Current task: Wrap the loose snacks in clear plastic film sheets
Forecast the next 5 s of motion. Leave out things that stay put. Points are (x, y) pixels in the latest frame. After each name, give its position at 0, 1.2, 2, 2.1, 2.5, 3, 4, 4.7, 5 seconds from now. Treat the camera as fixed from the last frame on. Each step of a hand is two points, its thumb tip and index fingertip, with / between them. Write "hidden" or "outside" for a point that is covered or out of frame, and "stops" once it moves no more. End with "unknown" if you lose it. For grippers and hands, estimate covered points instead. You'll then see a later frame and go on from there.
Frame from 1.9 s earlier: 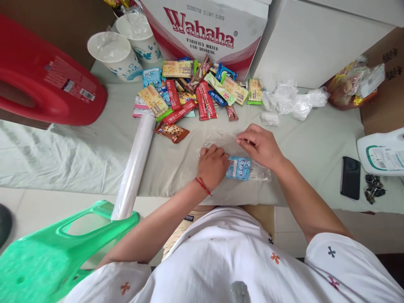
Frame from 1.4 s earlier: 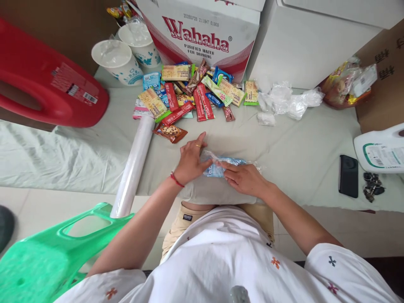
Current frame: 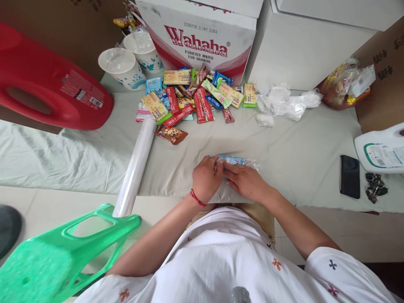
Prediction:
blue snack packet: (230, 164) (221, 164) (229, 164) (229, 164) (229, 167) (219, 171) (232, 170) (317, 135) (364, 65)
clear plastic film sheet: (234, 165) (220, 167) (227, 166) (228, 166) (226, 169) (216, 173) (232, 170) (319, 134) (372, 58)
left hand: (218, 164)/(220, 160) (231, 175)/(226, 161) (220, 177)/(229, 166) (222, 175)/(230, 162) (221, 176)/(229, 162) (213, 180)/(226, 156) (230, 165)/(224, 163) (217, 172)/(218, 171) (199, 177)/(202, 175)
right hand: (227, 181)/(219, 174) (228, 158)/(230, 161) (219, 184)/(220, 172) (218, 186)/(220, 173) (231, 186)/(224, 178) (224, 170)/(220, 161) (236, 163)/(235, 163) (323, 127)/(325, 134) unknown

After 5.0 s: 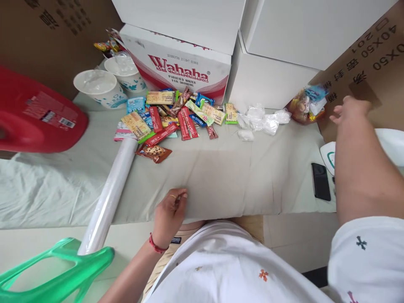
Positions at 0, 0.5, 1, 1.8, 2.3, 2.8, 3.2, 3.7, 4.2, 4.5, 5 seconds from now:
crumpled clear plastic film sheet: (246, 135) (246, 135) (225, 156) (216, 178) (214, 181) (221, 183) (221, 178) (219, 189) (209, 191) (214, 188) (222, 161)
left hand: (183, 196)/(187, 194) (173, 203)/(180, 207) (196, 196)/(196, 188) (214, 185)/(213, 186) (208, 184)/(210, 182) (210, 189)/(207, 183) (212, 189)/(209, 191) (221, 197)/(220, 202) (215, 186)/(210, 192) (219, 190)/(220, 192) (144, 133)/(140, 135)

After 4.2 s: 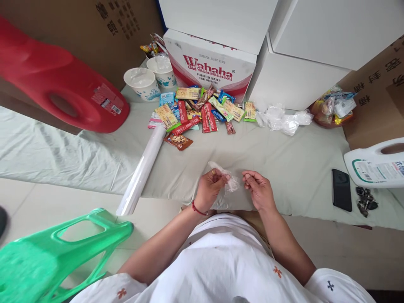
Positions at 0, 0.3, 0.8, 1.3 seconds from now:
crumpled clear plastic film sheet: (224, 179) (229, 178) (238, 154) (234, 157)
white paper cup with blue pattern: (142, 84) (142, 84) (142, 84) (136, 78)
left hand: (231, 175)/(224, 180) (234, 180)/(234, 182) (174, 121)/(170, 123) (175, 71)/(170, 77)
right hand: (245, 174)/(241, 174) (235, 176)/(235, 178) (245, 152)/(246, 157) (243, 154)/(243, 160)

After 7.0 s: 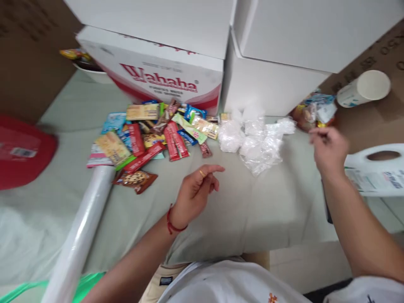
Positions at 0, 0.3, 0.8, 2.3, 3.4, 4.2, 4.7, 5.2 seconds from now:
crumpled clear plastic film sheet: (262, 157) (262, 157) (262, 157) (262, 157) (262, 157) (262, 157) (262, 157) (286, 166)
white square bowl: (95, 72) (95, 72) (83, 68) (155, 119) hidden (315, 137) (314, 129) (313, 136)
bunch of assorted snack bars: (80, 58) (80, 58) (75, 54) hidden (154, 127) stops
left hand: (215, 175)/(221, 171) (84, 128)/(94, 124) (125, 84)/(114, 79) (114, 107)/(100, 118) (228, 186)/(226, 190) (215, 203)/(213, 211) (215, 205)/(216, 210) (215, 191)/(217, 192)
right hand: (302, 143)/(300, 141) (275, 179)/(269, 177) stops

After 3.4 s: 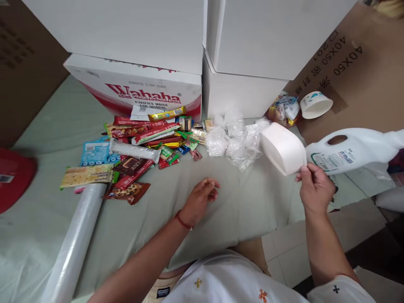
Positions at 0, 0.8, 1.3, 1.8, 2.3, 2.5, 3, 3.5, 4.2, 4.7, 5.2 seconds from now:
crumpled clear plastic film sheet: (245, 157) (245, 157) (245, 157) (264, 157) (203, 185) (203, 187) (205, 180) (213, 177) (199, 186) (204, 197) (204, 195)
left hand: (218, 181)/(217, 186) (208, 199)/(208, 207) (208, 201)/(210, 206) (207, 187)/(209, 189) (198, 190)/(200, 189) (199, 188)/(198, 188) (208, 200)/(207, 191) (204, 196)/(204, 196) (212, 206)/(204, 204) (197, 206)/(194, 204) (194, 203)/(192, 201)

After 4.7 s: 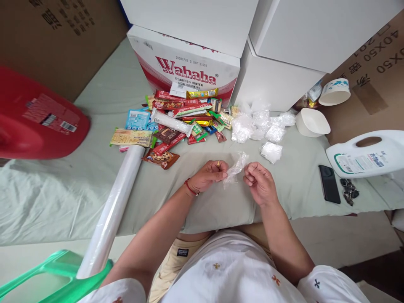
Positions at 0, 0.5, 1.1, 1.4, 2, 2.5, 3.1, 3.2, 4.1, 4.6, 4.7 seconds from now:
crumpled clear plastic film sheet: (236, 167) (235, 166) (226, 159) (229, 165) (243, 173) (231, 184) (220, 188) (218, 188) (218, 183) (214, 187) (214, 185)
left hand: (228, 175)/(221, 175) (227, 171)/(220, 172) (220, 158)/(215, 162) (220, 158)/(215, 163) (232, 178)/(227, 178) (197, 170)/(189, 170) (233, 183)/(225, 191) (234, 182)/(226, 188) (234, 190)/(227, 194) (230, 191)/(224, 194) (230, 192)/(224, 195)
right hand: (249, 166)/(251, 173) (227, 177)/(228, 178) (225, 179)/(225, 179) (244, 170)/(244, 173) (267, 162)/(268, 166) (269, 172)/(269, 174) (248, 209)/(242, 210) (245, 214)/(238, 216) (233, 223)/(229, 227) (242, 203)/(237, 199) (239, 194)/(236, 195)

